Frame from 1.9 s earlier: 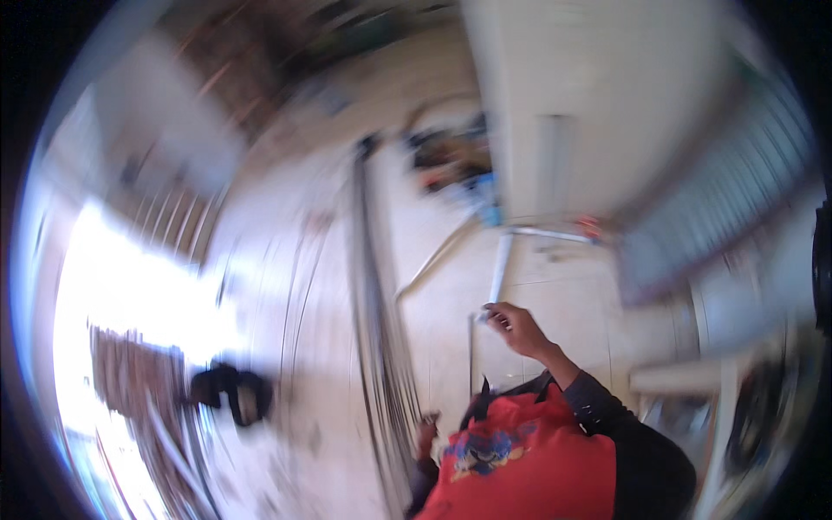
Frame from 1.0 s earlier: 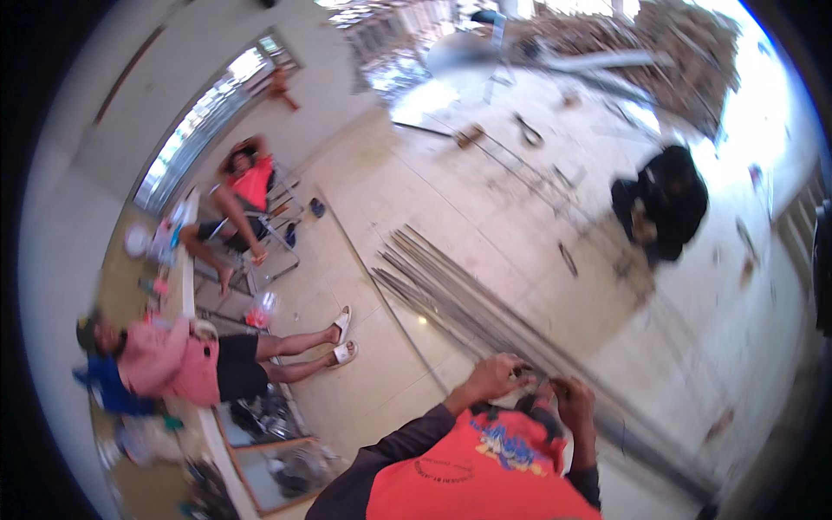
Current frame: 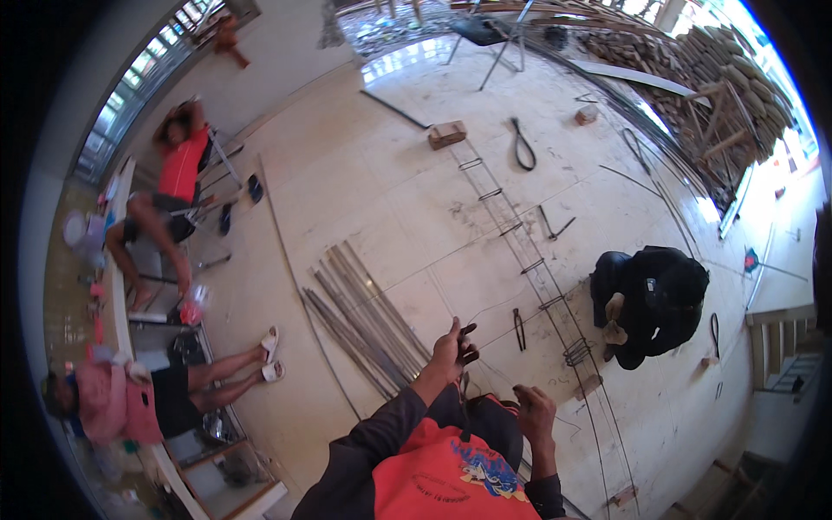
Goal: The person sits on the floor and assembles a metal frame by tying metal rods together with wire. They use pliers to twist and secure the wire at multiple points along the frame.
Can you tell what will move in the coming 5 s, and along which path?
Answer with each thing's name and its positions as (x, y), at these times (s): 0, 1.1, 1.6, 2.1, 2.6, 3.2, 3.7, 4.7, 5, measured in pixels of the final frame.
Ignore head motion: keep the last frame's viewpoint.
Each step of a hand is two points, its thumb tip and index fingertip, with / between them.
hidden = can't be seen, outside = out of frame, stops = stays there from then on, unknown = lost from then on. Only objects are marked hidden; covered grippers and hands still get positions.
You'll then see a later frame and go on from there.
thin piece of tie wire: (499, 376) (471, 285) (495, 292) (514, 297) (530, 302) (538, 313) (537, 355) (546, 369) (545, 363)
left hand: (455, 318)/(475, 330) (483, 296)/(470, 312) (476, 324)/(455, 316) (510, 317)/(489, 307) (531, 300)/(526, 292) (547, 305)/(537, 305) (527, 323)/(523, 327) (500, 330)/(505, 339) (499, 331)/(500, 340)
right hand: (521, 395)/(517, 390) (539, 402)/(538, 405) (507, 414)/(507, 415) (468, 432)/(464, 429) (525, 320)/(533, 308) (529, 335)/(530, 333) (539, 367)/(538, 365) (565, 388)/(564, 389) (576, 380)/(575, 386)

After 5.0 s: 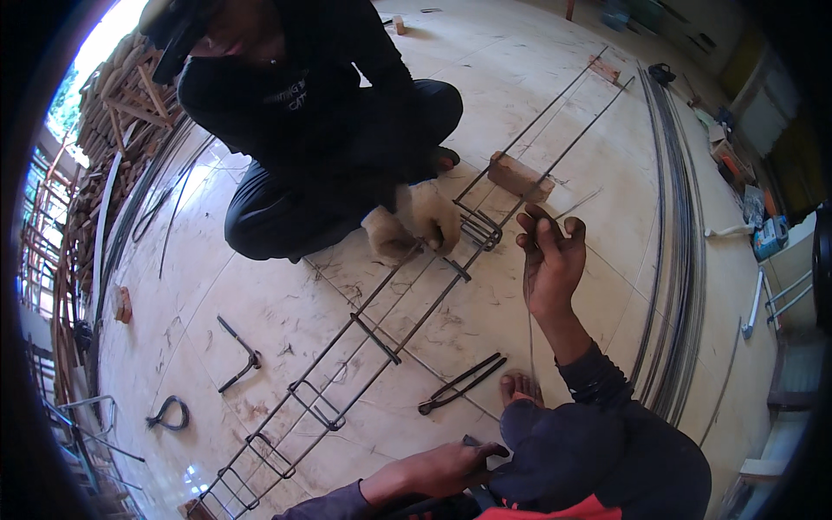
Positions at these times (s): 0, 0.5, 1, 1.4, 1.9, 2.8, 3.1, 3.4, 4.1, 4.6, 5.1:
thin piece of tie wire: (530, 331) (573, 357) (548, 299) (531, 323) (486, 339) (340, 437) (349, 443) (333, 429) (322, 423) (337, 445) (324, 446)
left hand: (487, 477)/(503, 452) (499, 443)/(491, 426) (479, 393)/(464, 390) (392, 393)/(393, 386) (299, 431)/(303, 422) (316, 459)/(322, 441) (328, 444)/(330, 436) (342, 444)/(342, 447) (278, 455)/(280, 441) (284, 456)/(288, 445) (262, 452)/(266, 443)
right hand: (547, 220)/(560, 216) (622, 126)/(617, 132) (670, 236)/(666, 236) (648, 237)/(646, 235) (598, 254)/(597, 251) (363, 418)/(332, 426) (380, 419)/(354, 424) (355, 398)/(325, 397) (359, 400)/(330, 404) (358, 423)/(345, 433) (361, 441)/(358, 432)

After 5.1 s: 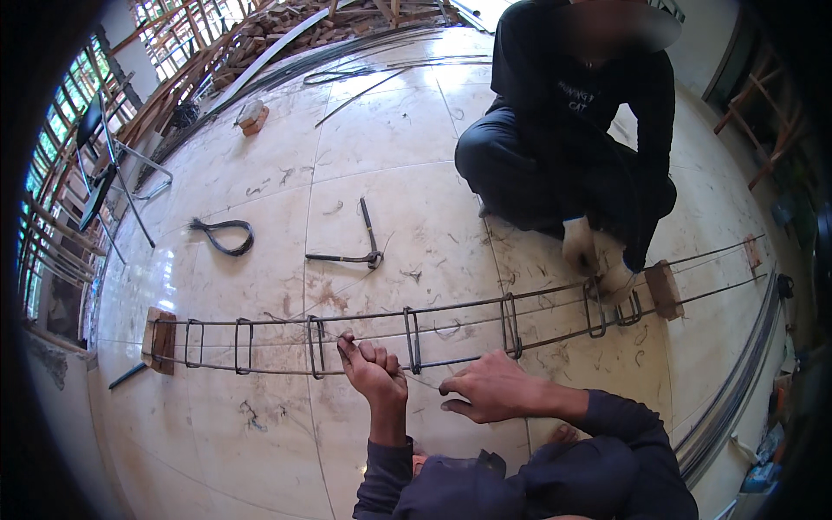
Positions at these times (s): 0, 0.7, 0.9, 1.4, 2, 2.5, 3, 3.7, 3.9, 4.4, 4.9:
thin piece of tie wire: (413, 378) (354, 332) (260, 296) (207, 233) (127, 326) (127, 310) (148, 275) (175, 269) (189, 277) (201, 275) (215, 260)
left hand: (338, 339)/(350, 336) (319, 320)/(333, 314) (279, 300)/(292, 293) (227, 249)/(244, 243) (156, 293)/(168, 281) (142, 319)/(152, 306) (172, 293)/(186, 278) (200, 270)/(231, 259) (218, 267)/(249, 263) (236, 255)/(267, 253) (247, 271)/(269, 266)
right hand: (455, 397)/(453, 388) (396, 309)/(366, 311) (409, 301)/(407, 303) (359, 203)/(351, 202) (260, 436)/(184, 348) (367, 390)/(374, 369) (291, 288)/(309, 271) (323, 249)/(318, 231) (287, 265)/(273, 248) (275, 264)/(254, 256) (334, 317)/(304, 284)

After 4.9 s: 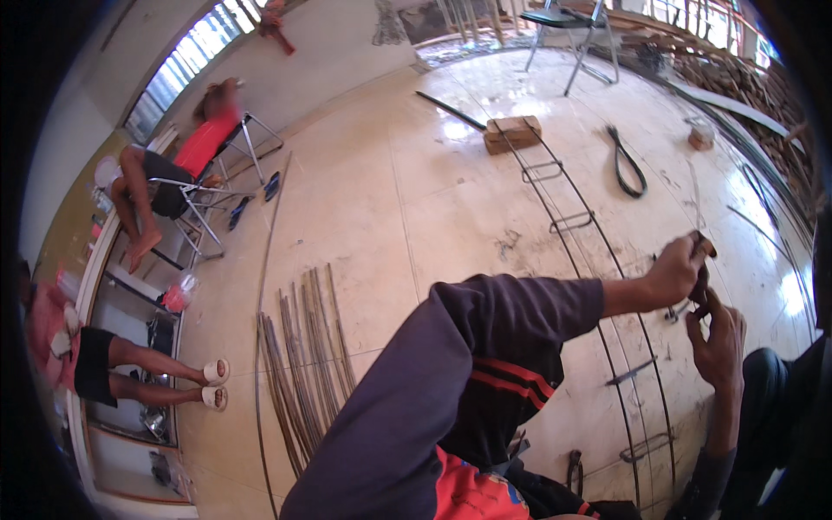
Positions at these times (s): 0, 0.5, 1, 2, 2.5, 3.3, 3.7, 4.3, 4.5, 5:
thin piece of tie wire: (697, 211) (678, 253) (713, 286) (706, 349) (704, 311) (692, 321) (686, 322) (678, 322) (705, 320) (720, 347)
left hand: (703, 242)/(706, 256) (666, 185)/(671, 195) (722, 270)/(722, 248) (691, 359)/(682, 342) (695, 303)/(686, 290) (678, 335)/(670, 321) (676, 331)/(675, 316) (675, 327)/(680, 311) (697, 308)/(705, 290) (678, 385)/(686, 361)
right hand: (691, 316)/(702, 286) (684, 314)/(692, 319) (697, 335)/(702, 337) (722, 329)/(742, 306) (728, 326)/(714, 321) (702, 327)/(710, 316) (680, 337)/(694, 334) (679, 340)/(670, 351) (732, 321)/(712, 332) (784, 315)/(765, 297)

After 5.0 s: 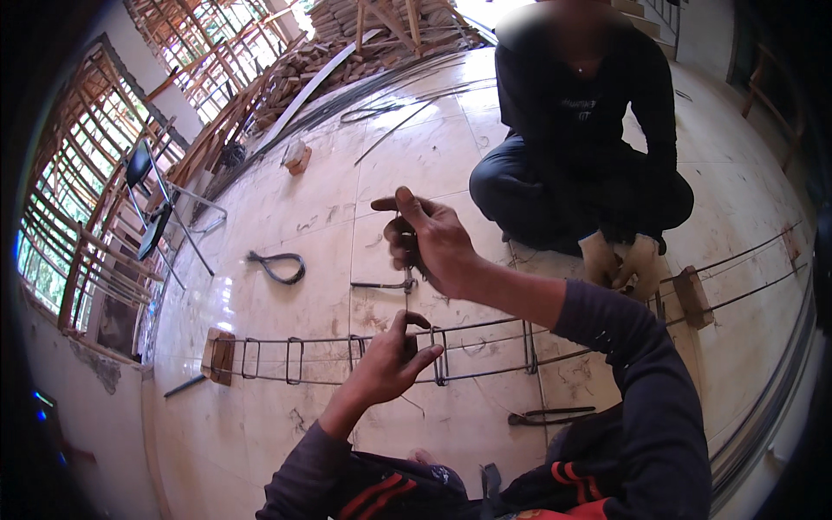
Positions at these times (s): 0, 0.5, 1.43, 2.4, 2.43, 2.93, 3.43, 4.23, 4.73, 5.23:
thin piece of tie wire: (408, 296) (410, 312) (462, 344) (521, 352) (523, 348) (574, 352) (577, 369) (560, 377) (549, 405) (543, 395)
left hand: (439, 349)/(421, 328) (406, 345)/(391, 333) (453, 350)/(456, 329) (537, 361)/(537, 379) (536, 357)/(538, 376) (532, 379)/(520, 369) (542, 381)/(525, 375) (548, 378)/(527, 379) (544, 389)/(527, 374) (546, 383)/(525, 367)
right hand: (399, 192)/(375, 216) (421, 313)/(426, 298) (467, 347)/(481, 345) (535, 411)/(536, 406) (533, 407)/(533, 405) (578, 386)/(567, 394) (575, 402)/(568, 404) (569, 412)/(565, 409) (575, 437)/(572, 431) (560, 422)/(559, 416)

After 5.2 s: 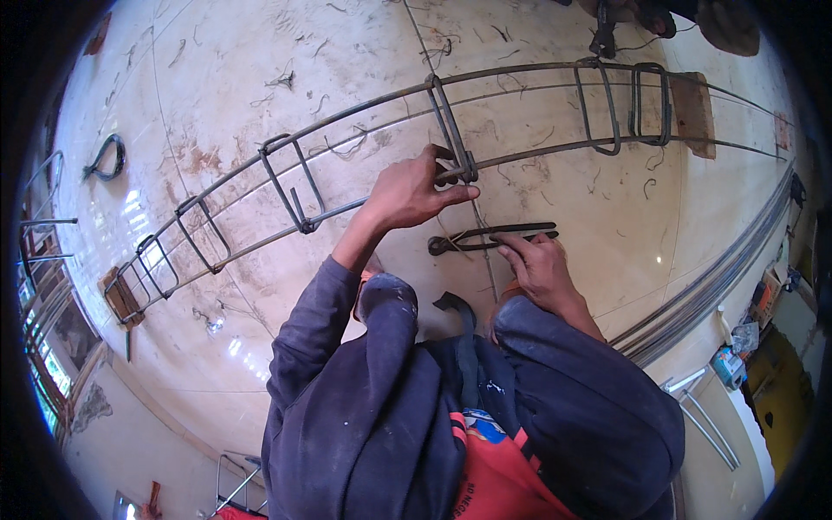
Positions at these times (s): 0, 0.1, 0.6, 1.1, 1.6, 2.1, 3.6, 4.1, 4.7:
thin piece of tie wire: (474, 208) (473, 205) (472, 195) (472, 192) (473, 194) (487, 156) (498, 141) (473, 179) (484, 190)
left hand: (478, 196)/(440, 160) (476, 192)/(438, 160) (476, 176)/(452, 169) (481, 175)/(452, 172) (480, 175)/(454, 168) (480, 178)/(456, 166) (485, 176)/(453, 169) (479, 179)/(450, 170) (479, 179)/(462, 154)
right hand: (505, 249)/(502, 236) (497, 245)/(491, 233) (488, 238)/(482, 224) (487, 238)/(487, 223) (491, 232)/(490, 220) (504, 142)/(504, 136) (508, 203)/(501, 161) (482, 198)/(476, 172) (498, 212)/(488, 189)

